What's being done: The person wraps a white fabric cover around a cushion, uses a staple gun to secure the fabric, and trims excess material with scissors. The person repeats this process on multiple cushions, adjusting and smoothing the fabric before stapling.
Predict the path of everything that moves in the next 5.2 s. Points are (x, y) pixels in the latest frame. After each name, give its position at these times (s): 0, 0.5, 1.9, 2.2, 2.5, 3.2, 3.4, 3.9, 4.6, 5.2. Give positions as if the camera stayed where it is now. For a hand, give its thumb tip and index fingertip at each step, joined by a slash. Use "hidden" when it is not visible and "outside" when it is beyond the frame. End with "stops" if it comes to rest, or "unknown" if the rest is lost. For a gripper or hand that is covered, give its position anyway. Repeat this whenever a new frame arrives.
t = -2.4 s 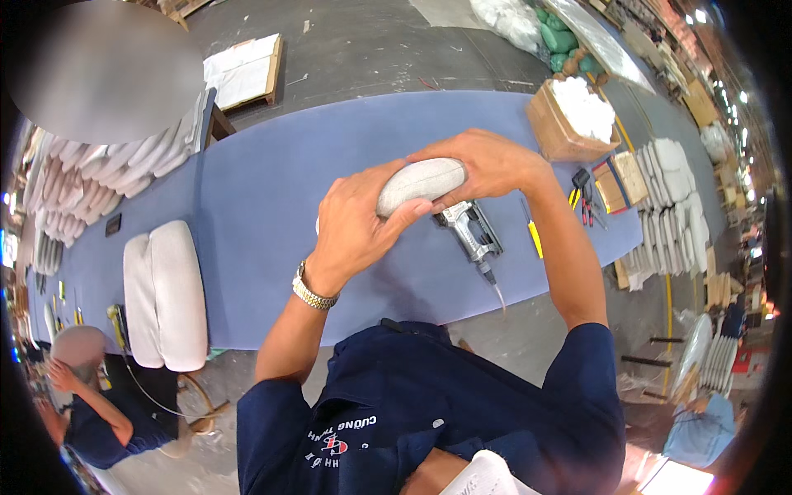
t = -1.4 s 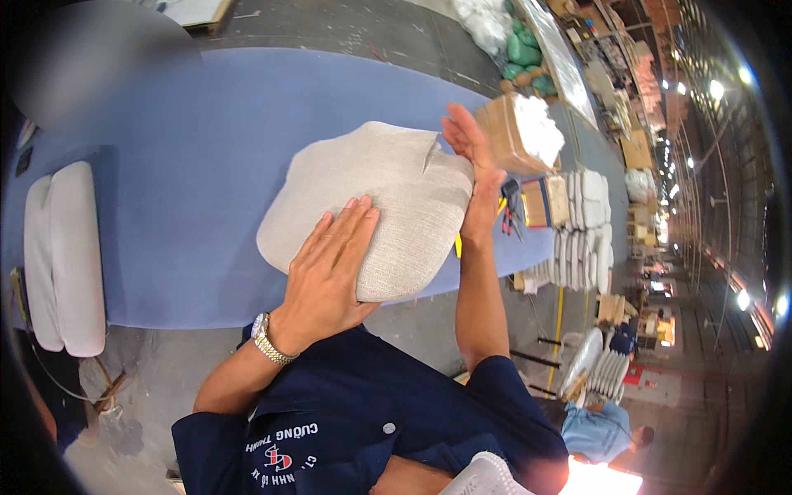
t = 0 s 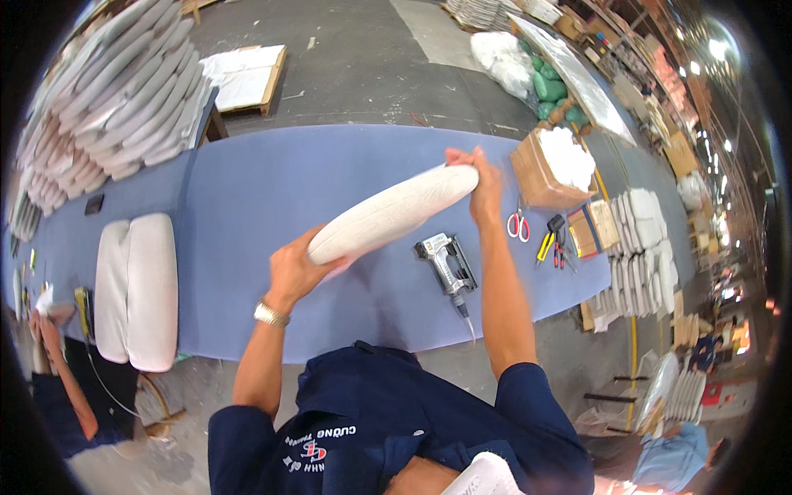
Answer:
light grey fabric-covered cushion: (394, 213) (332, 309) (371, 283) (410, 238) (386, 217) (426, 169) (425, 165) (417, 166) (419, 177) (416, 172)
left hand: (344, 261)/(325, 230) (302, 345)/(290, 312) (345, 304)/(352, 260) (352, 232)/(376, 189) (361, 220)/(328, 166) (469, 299)/(497, 253) (536, 430)/(565, 410) (532, 455)/(556, 440) (427, 142)/(412, 111) (417, 127)/(395, 111)
right hand: (479, 148)/(450, 164) (414, 285)/(406, 285) (436, 269)/(430, 259) (437, 276)/(446, 223) (399, 257)/(420, 204) (423, 186)/(459, 155) (422, 176)/(457, 147) (414, 177)/(447, 146) (414, 205)/(453, 169) (406, 203)/(446, 162)

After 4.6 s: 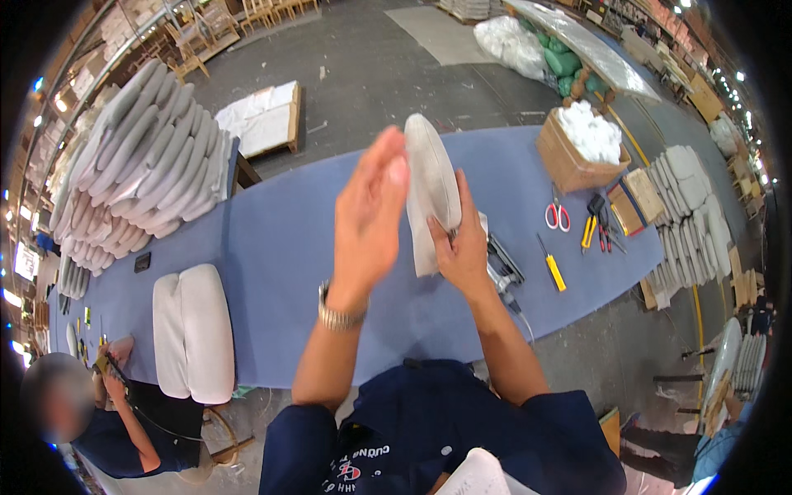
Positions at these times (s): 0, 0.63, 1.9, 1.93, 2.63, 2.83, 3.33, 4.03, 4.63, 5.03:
light grey fabric-covered cushion: (431, 192) (425, 188) (366, 293) (368, 294) (362, 309) (378, 276) (405, 254) (397, 234) (410, 233) (421, 244)
left hand: (401, 164)/(393, 132) (411, 144)/(394, 131) (341, 326)/(328, 283) (338, 328)/(325, 285) (329, 351)/(308, 324) (363, 295)/(330, 272) (393, 223)/(378, 209) (402, 251)/(376, 206) (400, 229)/(395, 209) (396, 232)/(404, 227)
right hand: (431, 221)/(463, 176) (423, 220)/(452, 171) (413, 307)/(417, 257) (414, 306)/(418, 256) (428, 289)/(419, 247) (441, 255)/(437, 218) (413, 158)/(407, 162) (409, 231)/(401, 177) (408, 243)/(429, 196) (403, 204)/(439, 200)

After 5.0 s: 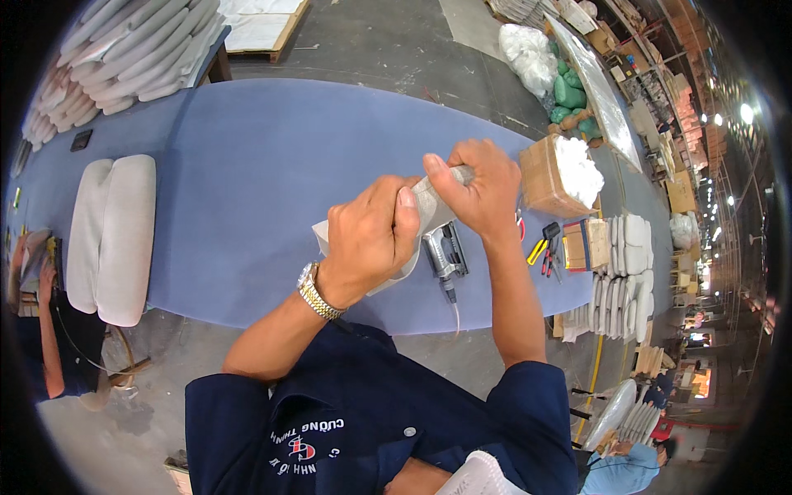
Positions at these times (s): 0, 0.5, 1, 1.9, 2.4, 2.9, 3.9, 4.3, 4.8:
light grey fabric-covered cushion: (423, 213) (413, 197) (452, 210) (439, 216) (375, 201) (331, 195) (349, 212) (393, 222) (419, 324)
left hand: (411, 192)/(413, 189) (419, 206)/(405, 158) (454, 208)/(437, 202) (441, 227)/(447, 175) (374, 180)/(377, 115) (318, 129)/(295, 115) (333, 163)/(315, 149) (409, 286)/(379, 185) (469, 294)/(453, 280)
right hand: (419, 163)/(453, 174) (411, 172)/(423, 157) (446, 162)/(460, 180) (499, 153)/(476, 144) (365, 201)/(413, 117) (380, 217)/(388, 191) (339, 177)/(350, 136) (424, 127)/(378, 122) (426, 221)/(396, 185)

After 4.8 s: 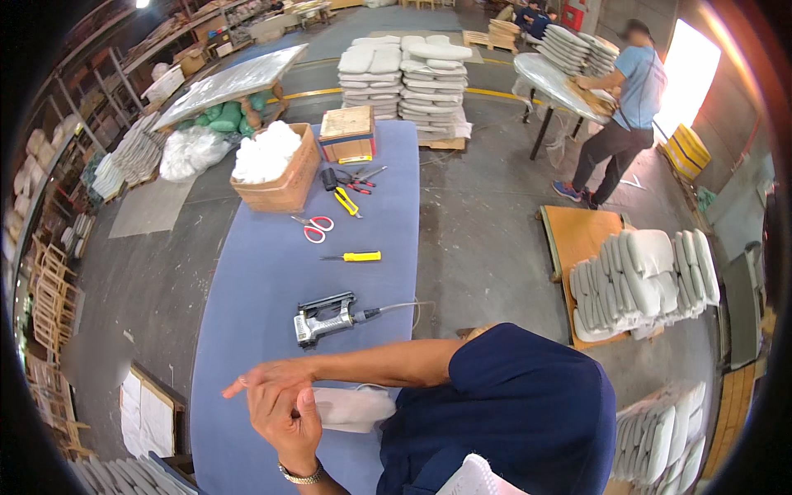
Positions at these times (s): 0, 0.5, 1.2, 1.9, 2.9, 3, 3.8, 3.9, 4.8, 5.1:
light grey fabric-covered cushion: (344, 408) (277, 415) (307, 493) (319, 491) (361, 451) (360, 450) (376, 395) (369, 398) (359, 399) (363, 392)
left hand: (299, 388)/(299, 385) (192, 421)/(216, 416) outside outside (403, 492)/(399, 492) (408, 485)/(407, 478) (349, 358)/(329, 355) (353, 349)/(337, 341) (345, 352)/(315, 343) (338, 378)/(312, 377)
right hand: (258, 393)/(237, 403) (311, 378)/(303, 383) (327, 397)/(330, 404) (332, 448)/(333, 452) (316, 408)/(325, 408) (311, 417)/(325, 413) (355, 354)/(362, 358) (360, 354)/(360, 357) (355, 353)/(352, 357) (345, 356)/(342, 356)

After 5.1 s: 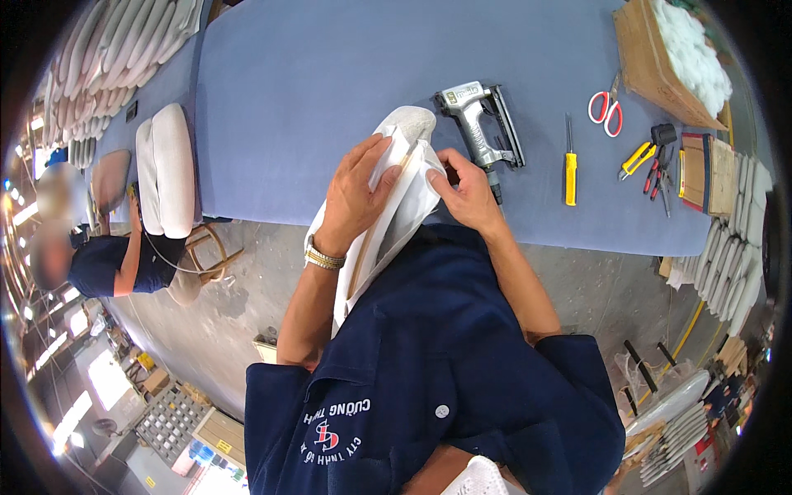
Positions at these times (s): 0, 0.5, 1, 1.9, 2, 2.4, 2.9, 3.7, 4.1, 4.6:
light grey fabric-covered cushion: (381, 210) (385, 214) (388, 206) (382, 210) (375, 206) (375, 205) (384, 201) (376, 206) (379, 196) (371, 196)
silver pneumatic staple gun: (480, 124) (480, 124) (480, 124) (480, 124) (480, 124) (480, 124) (480, 118) (518, 131) stops
left hand: (395, 173)/(387, 136) (404, 156)/(411, 125) (406, 146)/(415, 127) (418, 170)/(412, 127) (418, 193)/(405, 134) (427, 201)/(417, 143) (438, 196)/(438, 129) (428, 194)/(436, 156) (420, 180)/(427, 144) (416, 175)/(439, 135)
right hand: (430, 174)/(431, 165) (436, 155)/(436, 142) (436, 148)/(434, 141) (426, 155)/(433, 145) (432, 155)/(437, 149) (458, 169)/(463, 165) (470, 146)/(473, 112) (454, 164)/(434, 213) (435, 152)/(414, 178) (439, 141)/(425, 166)

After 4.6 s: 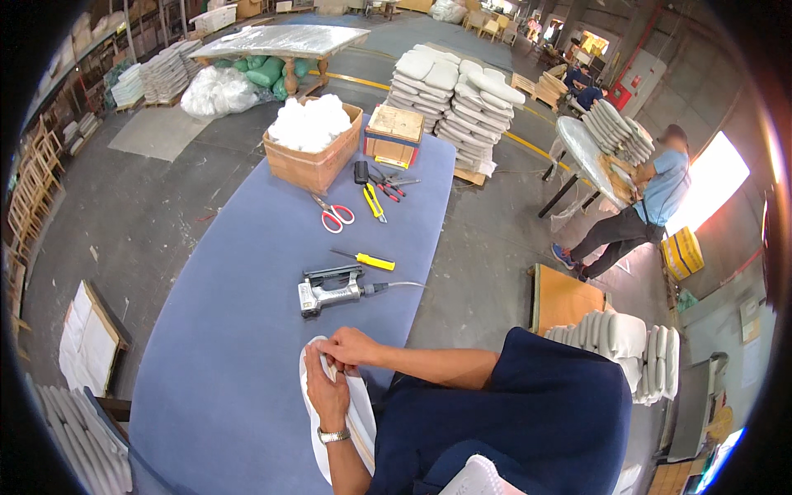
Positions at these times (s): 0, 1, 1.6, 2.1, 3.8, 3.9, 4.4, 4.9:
light grey fabric-covered cushion: (340, 408) (314, 395) (307, 397) (331, 410) (327, 400) (325, 396) (331, 393) (331, 401)
left hand: (337, 372)/(313, 343) (308, 345)/(292, 326) (327, 392)/(282, 368) (322, 400)/(305, 378) (332, 347)/(312, 321) (333, 348)/(309, 322) (335, 347)/(308, 325) (338, 343)/(311, 322)
right hand: (317, 345)/(333, 363) (297, 320)/(306, 339) (295, 318)/(301, 335) (327, 324)/(336, 342) (334, 327)/(346, 351) (330, 328)/(344, 351) (326, 308)/(311, 284) (340, 309)/(336, 287)

